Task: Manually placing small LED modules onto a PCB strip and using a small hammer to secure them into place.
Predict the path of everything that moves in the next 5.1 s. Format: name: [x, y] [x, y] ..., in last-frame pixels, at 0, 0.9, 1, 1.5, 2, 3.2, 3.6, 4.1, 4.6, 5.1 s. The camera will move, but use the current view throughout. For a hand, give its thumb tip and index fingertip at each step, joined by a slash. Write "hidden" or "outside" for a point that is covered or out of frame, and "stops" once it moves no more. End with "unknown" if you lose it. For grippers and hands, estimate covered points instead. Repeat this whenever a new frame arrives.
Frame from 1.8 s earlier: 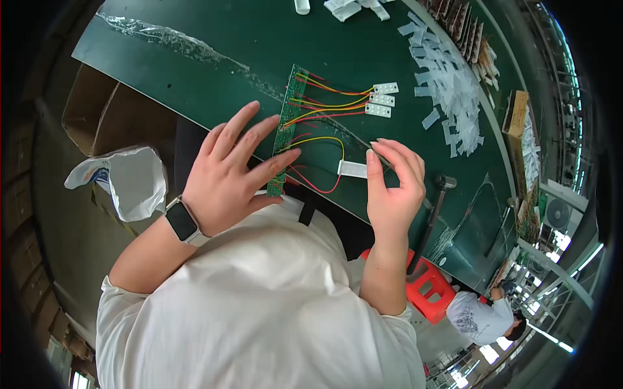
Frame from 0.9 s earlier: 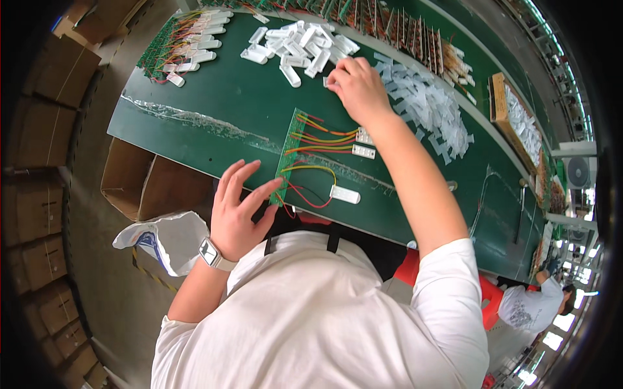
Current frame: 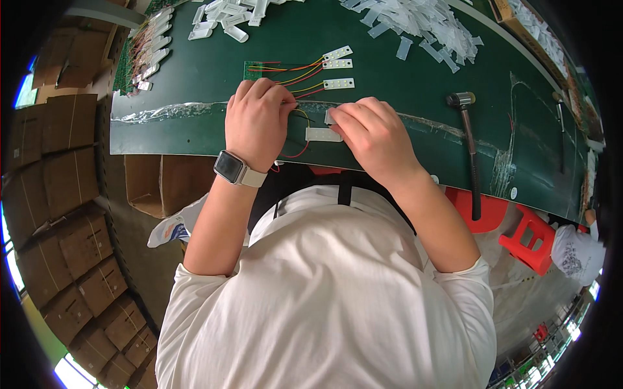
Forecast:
white plastic housing: [331, 117] [371, 129] [368, 127] [345, 125] [344, 121] [341, 131] stops
small wired LED board: [339, 84] [336, 85] [336, 77] [339, 120] [339, 124] [336, 131] stops
left hand: [288, 102]/[286, 97] [296, 86]/[296, 83] [294, 86]/[294, 82] [303, 118]/[300, 117] [303, 120]/[299, 120] [312, 136]/[302, 135] [311, 141]/[304, 137] [314, 135]/[311, 124] [307, 139]/[309, 126] [315, 144]/[321, 116]
right hand: [338, 128]/[334, 115] [375, 139]/[379, 123] [371, 135]/[374, 115] [349, 131]/[351, 95] [343, 131]/[337, 121] [349, 137]/[341, 119] [351, 143]/[336, 131] [358, 147]/[335, 132] [362, 146]/[332, 129] [358, 147]/[335, 133]

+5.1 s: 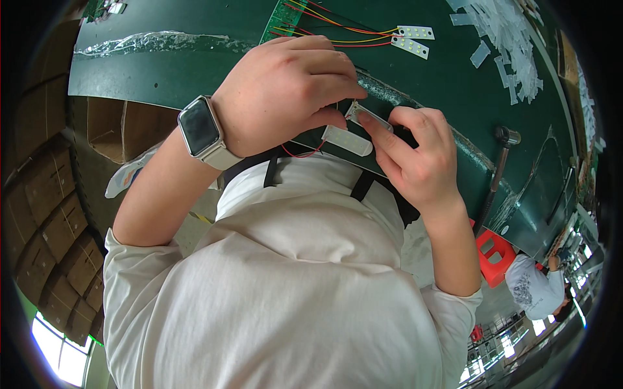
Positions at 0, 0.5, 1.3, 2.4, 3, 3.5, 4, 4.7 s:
wired LED module in white casing: [348, 140] [348, 140] [348, 140] [348, 140] [338, 156] [296, 184] [294, 162] [294, 162]
left hand: [335, 123]/[357, 91] [338, 129]/[360, 88] [329, 123]/[351, 82] [324, 119]/[340, 77] [327, 114]/[348, 77] [327, 112]/[354, 77] [323, 110]/[343, 71] [325, 131]/[348, 84]
right hand: [383, 138]/[363, 116] [381, 132]/[364, 112] [376, 127]/[360, 110] [369, 130]/[359, 111] [340, 171]/[351, 155] [309, 209]/[308, 187] [396, 166]/[400, 153] [452, 50]/[473, 64]

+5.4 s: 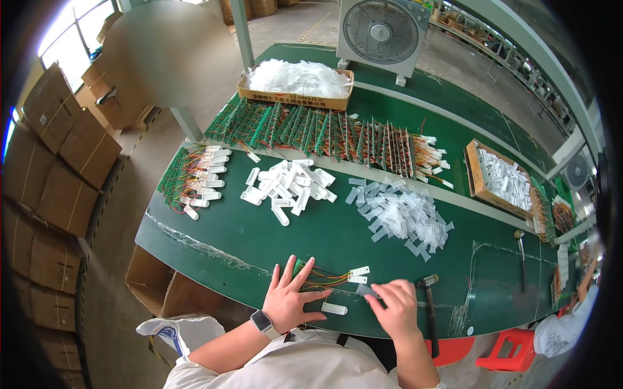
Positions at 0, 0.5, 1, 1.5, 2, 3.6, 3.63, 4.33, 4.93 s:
small hammer: [431, 311] [431, 311] [431, 311] [431, 311] [431, 311] [368, 330] [364, 330] [380, 318] [387, 310]
translucent plastic cover: [366, 291] [356, 320] [331, 305] [326, 309] stops
right hand: [368, 297]/[375, 288] [360, 325]/[366, 320] [346, 311]/[347, 302] [343, 315]/[341, 308] [342, 315]/[341, 308] [378, 346]/[382, 333] [374, 346]/[379, 334] [384, 337]/[390, 324] [340, 318]/[343, 306]

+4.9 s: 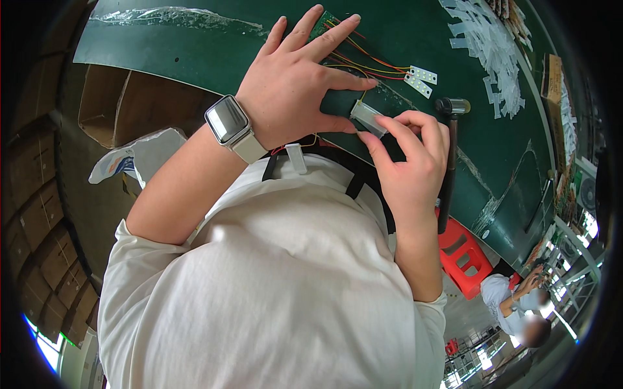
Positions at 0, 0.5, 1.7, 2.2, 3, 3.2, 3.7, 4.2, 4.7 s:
small hammer: [452, 158] [452, 158] [452, 158] [452, 158] [417, 163] [398, 158] [476, 173] [489, 161] [489, 161]
right hand: [370, 138]/[384, 120] [377, 128]/[387, 114] [370, 127]/[381, 112] [440, 158]/[466, 143] [412, 200]/[419, 179] [403, 194]/[412, 175] [460, 201]/[467, 191] [465, 178]/[477, 169] [383, 11]/outside

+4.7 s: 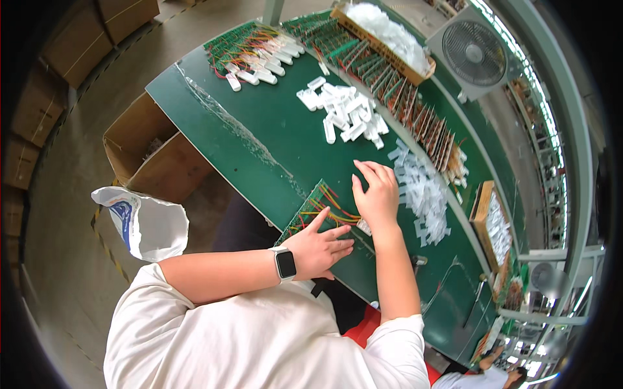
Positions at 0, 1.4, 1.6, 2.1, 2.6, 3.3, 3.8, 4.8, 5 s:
green PCB strip with wires: [306, 212] [306, 212] [306, 212] [306, 212] [306, 212] [306, 212] [302, 216] [276, 269] [279, 268]
left hand: [329, 279]/[349, 248] [334, 238]/[339, 238] [336, 237]/[343, 233] [334, 238]/[340, 234] [338, 237]/[341, 233] [341, 229]/[338, 227] [346, 230]/[349, 229] [269, 278]/[284, 274] [265, 289]/[276, 283]
right hand: [357, 178]/[357, 162] [380, 195]/[388, 183] [379, 196]/[388, 183] [380, 196]/[389, 184] [381, 196]/[388, 183] [380, 196]/[388, 183] [377, 198]/[383, 183] stops

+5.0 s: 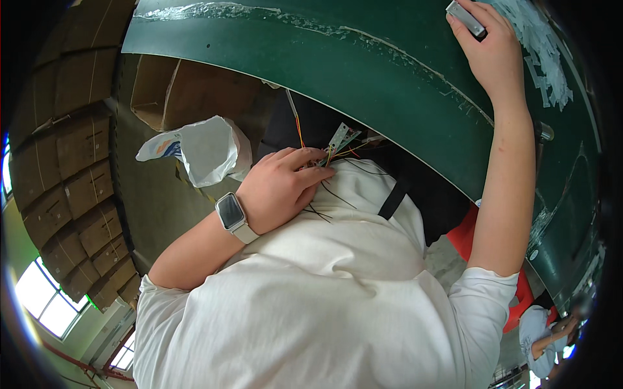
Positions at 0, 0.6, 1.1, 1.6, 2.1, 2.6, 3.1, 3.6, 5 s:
green PCB strip with wires: [336, 149] [275, 141] [163, 151] outside [300, 3] [300, 3] outside outside outside
white plastic housing: [466, 20] [462, 20] [455, 22] [426, 14] [450, 18] [461, 20] stops
wired LED module in white casing: hidden hidden hidden [443, 72] [427, 75] [424, 84] [420, 92] [419, 125] [409, 78]
left hand: [314, 183]/[330, 173] [253, 173]/[264, 145] [102, 149]/[130, 144] outside outside [208, 49]/[202, 25] outside outside outside
right hand: [456, 19]/outside [449, 17]/outside [446, 23]/[441, 1] [435, 22]/[429, 0] [440, 22]/outside [412, 91]/[424, 62] [411, 69]/[412, 69] [407, 82]/[409, 89] [417, 69]/[420, 61]

